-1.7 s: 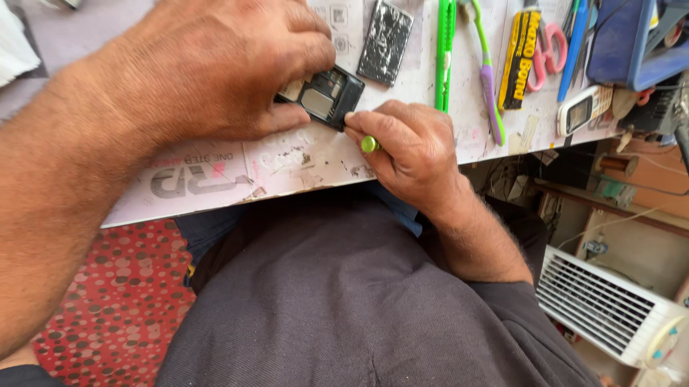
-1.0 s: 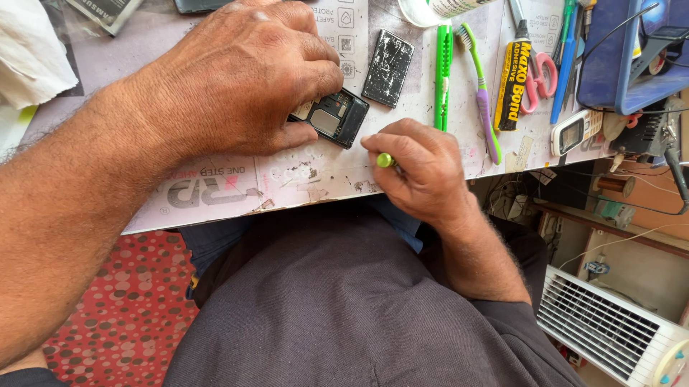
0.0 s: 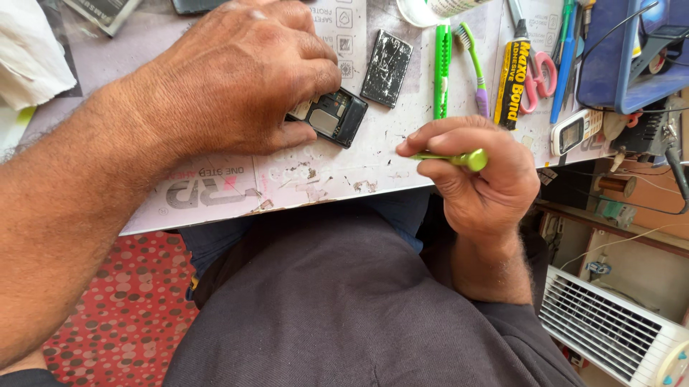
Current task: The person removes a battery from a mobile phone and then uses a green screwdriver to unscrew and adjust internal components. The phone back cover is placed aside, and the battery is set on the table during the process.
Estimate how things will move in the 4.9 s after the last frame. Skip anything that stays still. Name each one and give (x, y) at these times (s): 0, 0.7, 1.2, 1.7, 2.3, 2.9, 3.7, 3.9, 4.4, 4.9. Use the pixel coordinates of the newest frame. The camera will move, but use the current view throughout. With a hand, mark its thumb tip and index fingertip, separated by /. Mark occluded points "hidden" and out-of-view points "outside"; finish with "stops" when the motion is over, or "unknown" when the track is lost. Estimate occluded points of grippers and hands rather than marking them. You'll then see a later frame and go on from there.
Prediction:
green precision screwdriver: (452, 159) (417, 127) (423, 130) (459, 132) (462, 130) (451, 117) (446, 115) (448, 145) (421, 159) (413, 158)
black mobile phone with open back: (327, 114) (327, 114) (327, 116) (330, 120) (341, 133) (340, 133) (329, 118) stops
left hand: (307, 137)/(321, 90) (310, 139)/(327, 88) (310, 141)/(325, 91) (347, 153)/(344, 122) (355, 140)/(338, 130) (350, 135)/(326, 128) (329, 142)/(339, 96) (306, 143)/(338, 86) (311, 141)/(341, 88) (313, 138)/(342, 85)
right hand: (426, 163)/(436, 136) (414, 137)/(447, 91) (425, 140)/(459, 95) (472, 150)/(535, 94) (472, 149)/(542, 92) (457, 130)/(523, 73) (455, 132)/(513, 77) (461, 161)/(515, 113) (424, 169)/(463, 137) (410, 166)/(450, 138)

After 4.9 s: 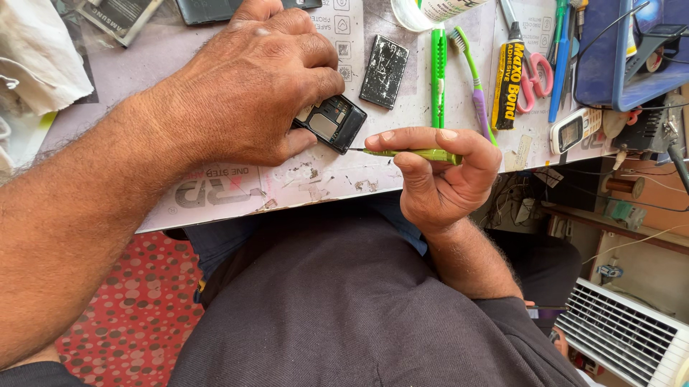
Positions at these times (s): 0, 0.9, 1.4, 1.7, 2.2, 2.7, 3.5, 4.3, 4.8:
green precision screwdriver: (411, 154) (392, 160) (398, 155) (383, 158) (376, 152) (391, 152) (373, 149) (387, 145) (367, 147)
right hand: (408, 162)/(446, 133) (386, 170)/(416, 141) (387, 164)/(430, 131) (377, 172)/(412, 150) (375, 162)/(404, 135) (379, 160)/(404, 124) (379, 160)/(398, 131) (378, 151)/(395, 115) (375, 152)/(392, 121)

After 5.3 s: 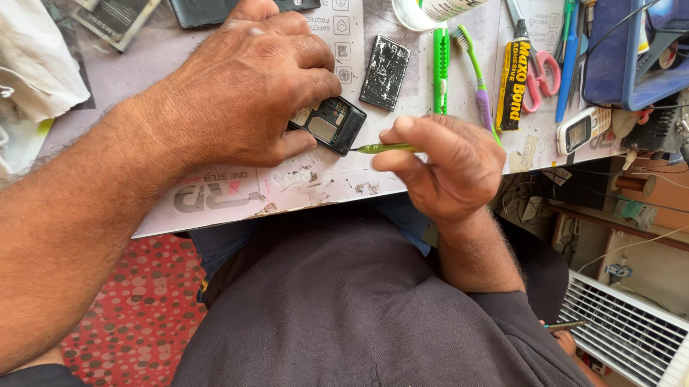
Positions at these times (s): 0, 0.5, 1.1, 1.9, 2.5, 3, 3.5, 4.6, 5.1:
green precision screwdriver: (390, 148) (389, 153) (386, 151) (393, 148) (401, 145) (405, 141) (413, 122) stops
right hand: (375, 154)/(401, 115) (380, 163)/(401, 126) (376, 165)/(396, 126) (368, 159)/(404, 124) (377, 151)/(419, 112) (380, 147)/(420, 108) (387, 124)/(430, 85) (384, 128)/(426, 93) (383, 128)/(425, 92)

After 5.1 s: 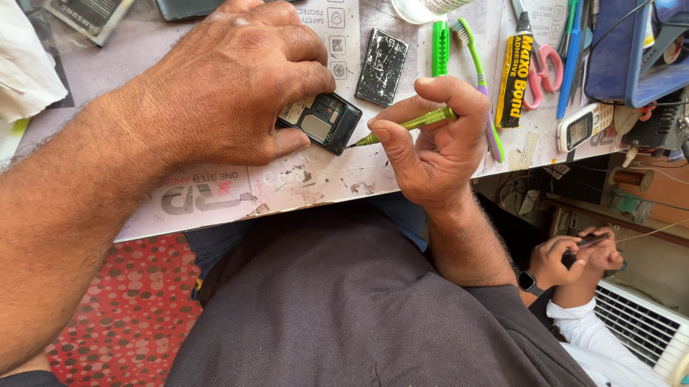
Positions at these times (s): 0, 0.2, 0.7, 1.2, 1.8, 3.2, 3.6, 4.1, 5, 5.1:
green precision screwdriver: (407, 126) (409, 126) (411, 120) (410, 109) (404, 127) (386, 187) (371, 199) (399, 180) (396, 64) (389, 63)
black mobile phone with open back: (321, 118) (321, 118) (323, 122) (327, 121) (323, 120) (326, 117) (326, 117) (325, 121) (307, 115) (307, 115)
left hand: (301, 139)/(323, 89) (302, 139)/(324, 89) (304, 139)/(322, 92) (307, 144)/(324, 93) (308, 140)/(327, 93) (308, 142)/(311, 97) (310, 145)/(317, 98) (309, 150)/(336, 109) (343, 133)/(351, 95) (344, 126)/(350, 99)
right hand: (380, 127)/(424, 90) (381, 126)/(425, 90) (382, 119)/(426, 83) (381, 105)/(423, 69) (396, 131)/(432, 78) (383, 192)/(409, 166) (359, 201)/(393, 185) (389, 184)/(437, 154) (437, 48)/(438, 9) (427, 42)/(430, 8)

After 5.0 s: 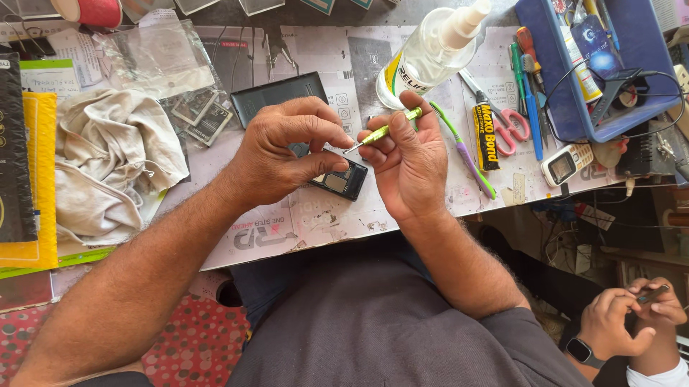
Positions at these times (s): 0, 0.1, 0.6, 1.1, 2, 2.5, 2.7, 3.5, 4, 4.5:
green precision screwdriver: (383, 130) (379, 130) (410, 142) (405, 150) (396, 143) (370, 137) (352, 130) (387, 108) (437, 97) (432, 153)
black mobile phone with open back: (334, 175) (334, 175) (334, 175) (334, 175) (334, 175) (334, 175) (334, 175) (334, 175) (341, 179) (320, 167)
left hand: (350, 170)/(350, 146) (349, 165)/(350, 148) (344, 148)/(333, 145) (344, 151)/(332, 149) (341, 150)/(327, 152) (284, 150)/(293, 128) (272, 157)/(279, 144) (302, 107)/(275, 108) (352, 153)/(291, 94) (321, 193)/(294, 159)
right hand: (404, 116)/(405, 96) (398, 115)/(401, 96) (418, 141)/(453, 110) (398, 150)/(447, 126) (388, 148)/(428, 122) (363, 144)/(392, 108) (349, 140)/(374, 101) (384, 108)/(420, 68) (426, 96)/(481, 62) (425, 149)/(463, 125)

